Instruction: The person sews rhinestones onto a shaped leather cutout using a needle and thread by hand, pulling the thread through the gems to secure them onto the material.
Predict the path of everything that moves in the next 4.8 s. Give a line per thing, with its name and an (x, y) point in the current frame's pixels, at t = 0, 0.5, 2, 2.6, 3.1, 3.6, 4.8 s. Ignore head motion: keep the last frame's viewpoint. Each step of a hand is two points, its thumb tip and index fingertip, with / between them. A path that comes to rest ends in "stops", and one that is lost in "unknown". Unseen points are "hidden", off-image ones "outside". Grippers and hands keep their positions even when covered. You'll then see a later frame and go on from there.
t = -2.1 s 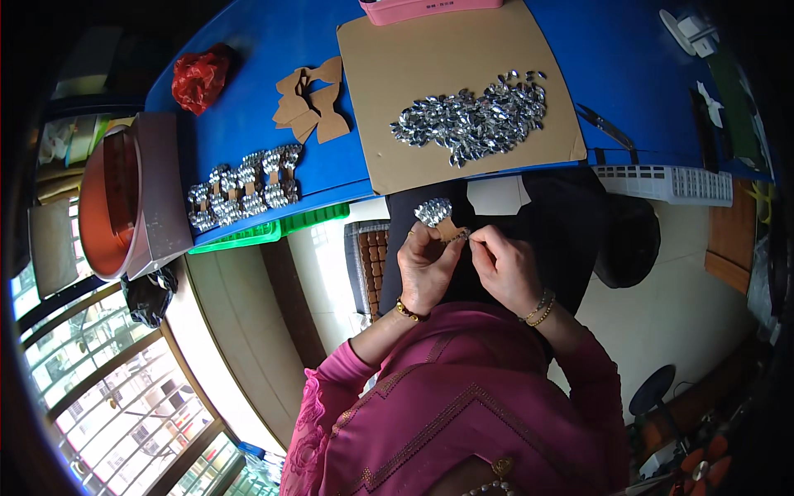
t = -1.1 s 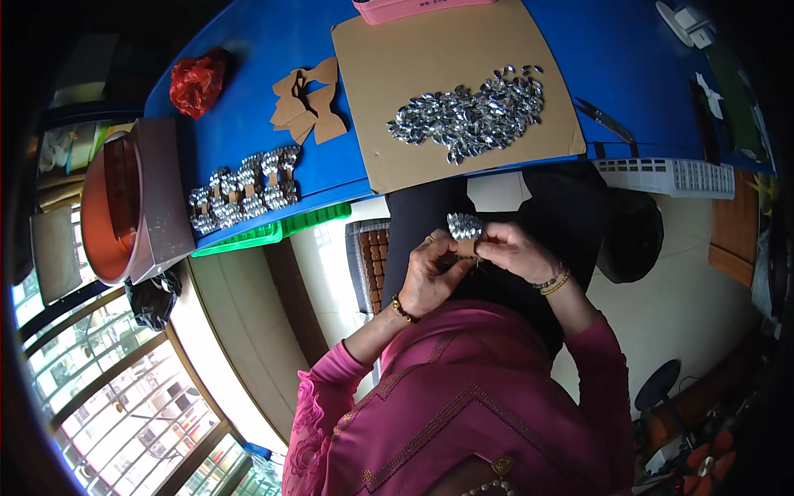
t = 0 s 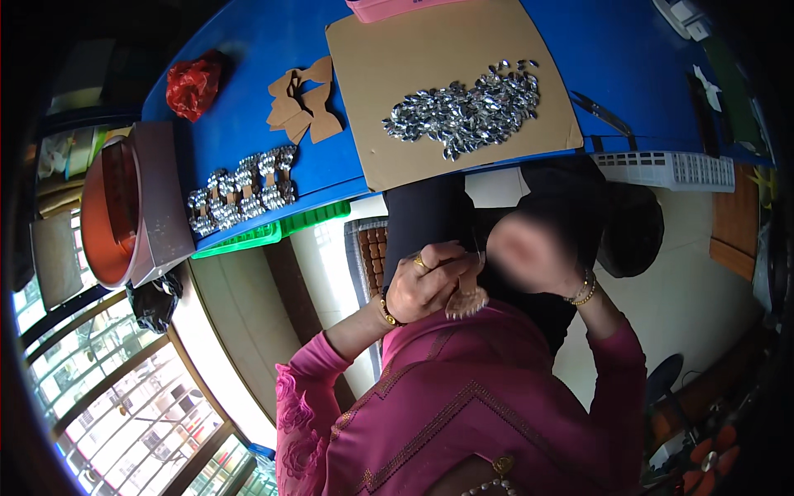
bow-shaped brown leather cutout with rhinestones: (468, 285) (469, 284) (479, 264) (481, 267) (482, 265) (480, 248) (445, 216)
sewing needle with thread: (479, 252) (480, 261) hidden hidden hidden hidden (484, 236)
left hand: (452, 272)/(464, 263) (453, 271)/(462, 266) (469, 284)/(477, 277) (468, 280)/(475, 275) (470, 278)/(474, 276) (473, 268)/(479, 262) (446, 233)/(444, 230)
right hand: (496, 246)/(498, 245) (491, 269)/(493, 266) (492, 273)/(490, 273) (492, 277)/(493, 277) (493, 275)/(497, 277) (489, 272)/(483, 249) (491, 241)/(492, 239)

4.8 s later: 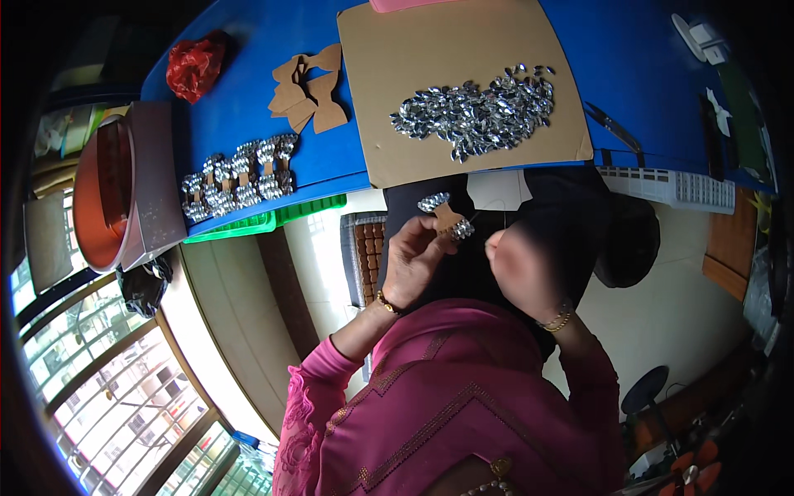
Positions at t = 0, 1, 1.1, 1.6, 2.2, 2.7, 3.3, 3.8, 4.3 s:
bow-shaped brown leather cutout with rhinestones: (447, 217) (455, 222) (458, 227) (482, 249) (452, 249) (470, 272) stops
sewing needle with thread: (486, 241) (466, 239) (464, 251) (469, 263) hidden hidden (465, 281) stops
left hand: (447, 235)/(445, 232) (451, 244)/(451, 236) (448, 247)/(449, 239) (460, 261)/(466, 253) (436, 268)/(441, 255) (454, 288)/(461, 277) (454, 283)/(455, 272) (453, 283)/(454, 273) (449, 286)/(450, 282)
right hand: (493, 246)/(494, 245) (476, 237)/(479, 232) (524, 209)/(531, 204) (471, 257)/(470, 246) (615, 186)/(607, 186) (493, 260)/(495, 256) (478, 284)/(474, 280) stops

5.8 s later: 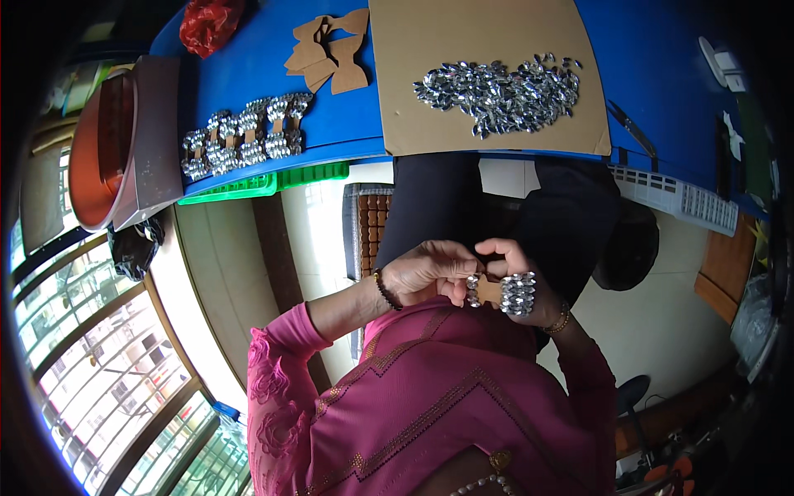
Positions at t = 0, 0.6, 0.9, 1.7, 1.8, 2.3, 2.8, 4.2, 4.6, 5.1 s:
bow-shaped brown leather cutout with rhinestones: (495, 291) (476, 276) (487, 248) (484, 237) (482, 235) (486, 235) (486, 225) (476, 239) (464, 239) (470, 233)
left hand: (470, 262)/(475, 265) (473, 255)/(473, 255) (471, 249)/(476, 244) (463, 238)/(470, 239) (464, 238)/(473, 238) (465, 239)/(475, 238) (470, 241)/(474, 234) (472, 251)/(485, 231) (464, 235)/(474, 236) (470, 232)/(478, 224)
right hand: (480, 295)/(482, 261) (477, 266)/(484, 261) (513, 268)/(517, 261) (491, 251)/(492, 248) (491, 251)/(492, 248) (489, 254)/(489, 249) (489, 250)/(489, 247) (491, 231)/(485, 236) (597, 194)/(583, 194) (500, 239)/(500, 240)

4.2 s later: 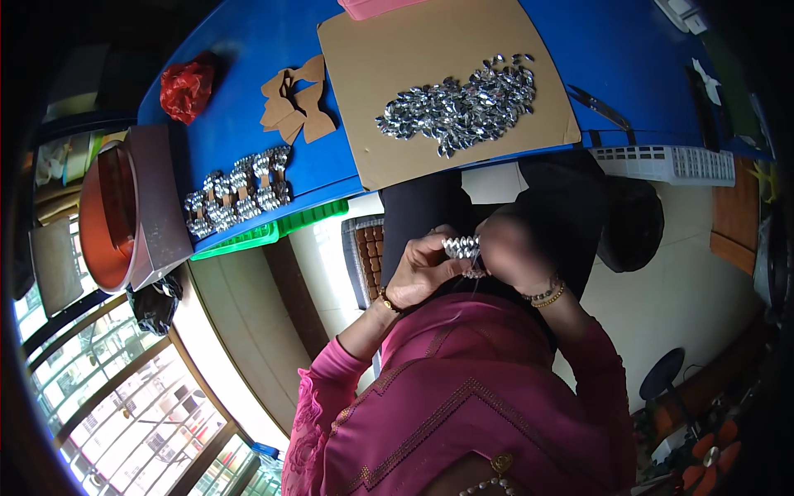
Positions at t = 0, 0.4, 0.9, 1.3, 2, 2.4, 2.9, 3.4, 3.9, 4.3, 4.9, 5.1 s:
bow-shaped brown leather cutout with rhinestones: (464, 254) (452, 256) (457, 249) (460, 254) (461, 253) (462, 256) (463, 255) (461, 255) (461, 251) (450, 238) (440, 219) (427, 228)
sewing needle with thread: (478, 260) hidden hidden hidden (471, 254) hidden hidden hidden hidden (470, 236) (502, 211) (486, 197)
left hand: (462, 266)/(471, 245) (452, 252)/(462, 252) (457, 248)/(464, 239) (460, 254)/(467, 243) (459, 252)/(466, 251) (459, 255)/(466, 253) (462, 253)/(466, 257) (460, 252)/(464, 256) (462, 251)/(468, 250) (449, 242)/(455, 237) (418, 197)/(414, 185) (432, 162)/(431, 151)
right hand: (478, 244)/(473, 249) (576, 183)/(562, 186) (488, 249)/(489, 250) (484, 257)/(485, 255) (485, 259)/(480, 255) (483, 261)/(478, 259) (482, 260)/(479, 257) (483, 262)/(477, 256) (480, 256)/(480, 249) (484, 230)/(488, 227) (507, 202)/(509, 204) (492, 200)/(495, 202)

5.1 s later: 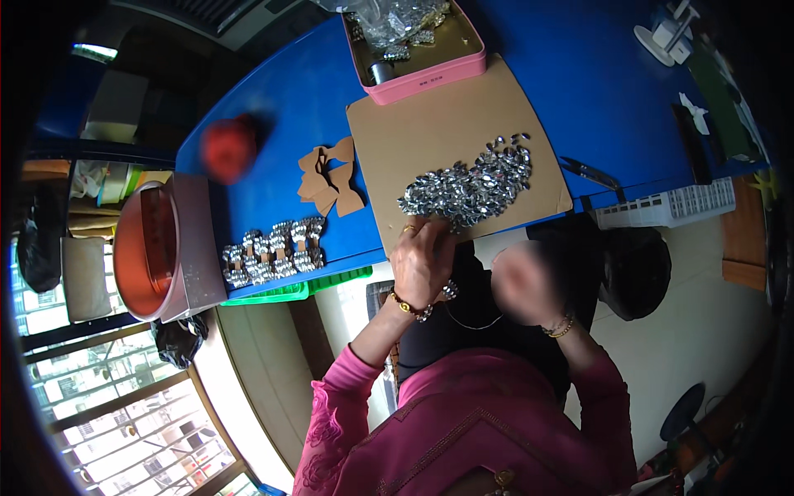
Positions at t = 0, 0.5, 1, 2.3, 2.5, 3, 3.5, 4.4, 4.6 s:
sewing needle with thread: (491, 267) (462, 237) (461, 238) (465, 236) (461, 235) (465, 238) (476, 245) (468, 232) (467, 232)
small silver rhinestone: hidden (453, 229) (457, 237) (478, 295) (478, 295) (478, 295) hidden hidden hidden
small silver rhinestone: hidden hidden hidden hidden (459, 230) (465, 236) (480, 285) stops
left hand: (446, 237)/(445, 228) (448, 235)/(447, 231) (451, 239)/(453, 234) (449, 228)/(448, 224) (450, 233)/(454, 232) (457, 239)/(458, 238) (462, 239)/(460, 233) stops
right hand: (496, 269)/(499, 270) (475, 244)/(471, 236) (475, 248)/(469, 239) (474, 243)/(474, 235) (473, 245)/(468, 234) (472, 249)/(470, 239) (490, 235)/(490, 235) (476, 244)/(476, 236) (476, 243)/(475, 234)

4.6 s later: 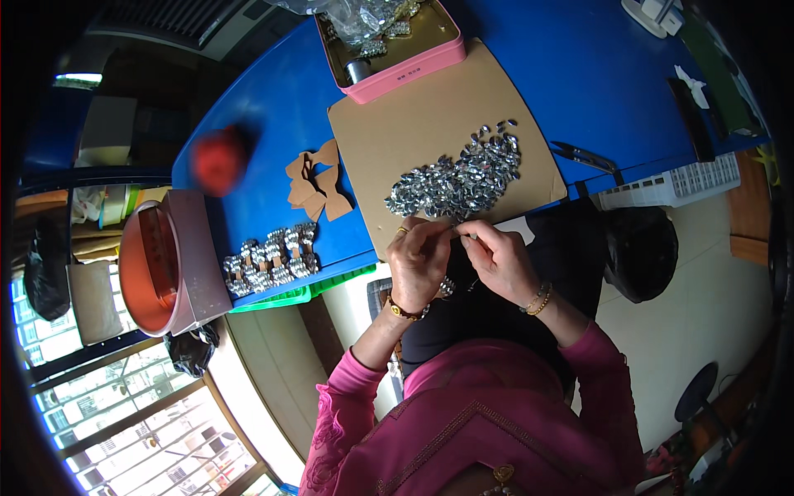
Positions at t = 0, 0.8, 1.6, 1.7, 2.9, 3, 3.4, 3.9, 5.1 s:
sewing needle with thread: (455, 228) (472, 250) (467, 234) (464, 233) (469, 242) (470, 243) (477, 242) (469, 230) (464, 261)
small silver rhinestone: hidden (461, 226) (460, 228) (460, 232) (471, 242) hidden hidden hidden hidden
left hand: (445, 236)/(444, 228) (465, 262)/(470, 257) (455, 233)/(453, 227) (454, 234)/(454, 228) (466, 253)/(470, 247) (468, 254)/(472, 244) (455, 224)/(460, 217) (457, 225)/(460, 218) (461, 268)/(463, 262)
right hand: (466, 239)/(464, 229) (474, 253)/(472, 257) (473, 241)/(474, 236) (473, 243)/(472, 235) (472, 245)/(473, 238) (473, 242)/(478, 236) (480, 239)/(484, 239) (476, 238)/(477, 234) (464, 263)/(464, 258)

